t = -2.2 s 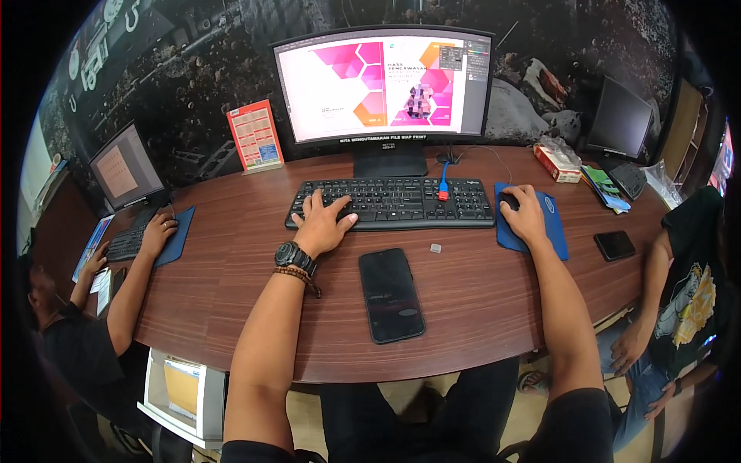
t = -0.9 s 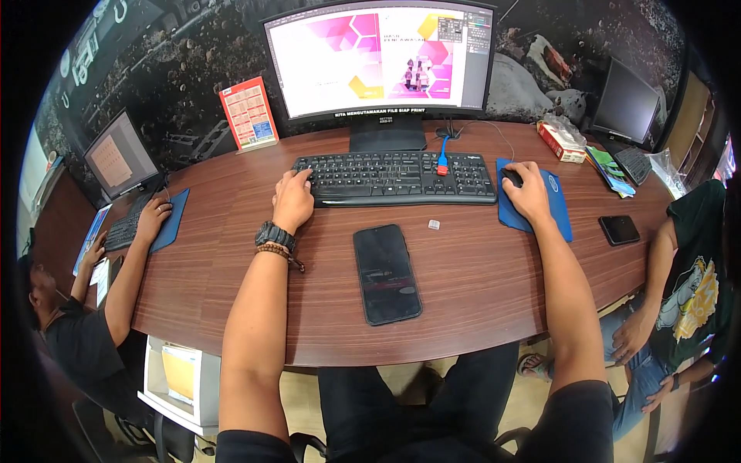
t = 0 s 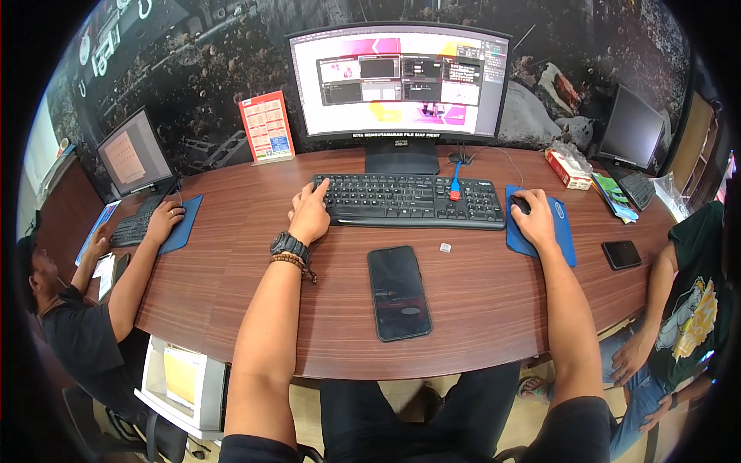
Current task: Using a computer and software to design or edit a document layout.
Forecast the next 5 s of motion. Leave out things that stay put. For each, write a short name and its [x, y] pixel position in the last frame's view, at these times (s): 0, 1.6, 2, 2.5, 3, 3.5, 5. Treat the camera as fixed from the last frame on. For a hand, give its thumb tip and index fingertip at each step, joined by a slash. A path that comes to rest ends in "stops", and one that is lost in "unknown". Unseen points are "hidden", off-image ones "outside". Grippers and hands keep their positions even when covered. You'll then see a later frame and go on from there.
left hand: [320, 207]/[327, 181] [321, 206]/[327, 183] [356, 209]/[323, 181] [353, 214]/[317, 185] unknown

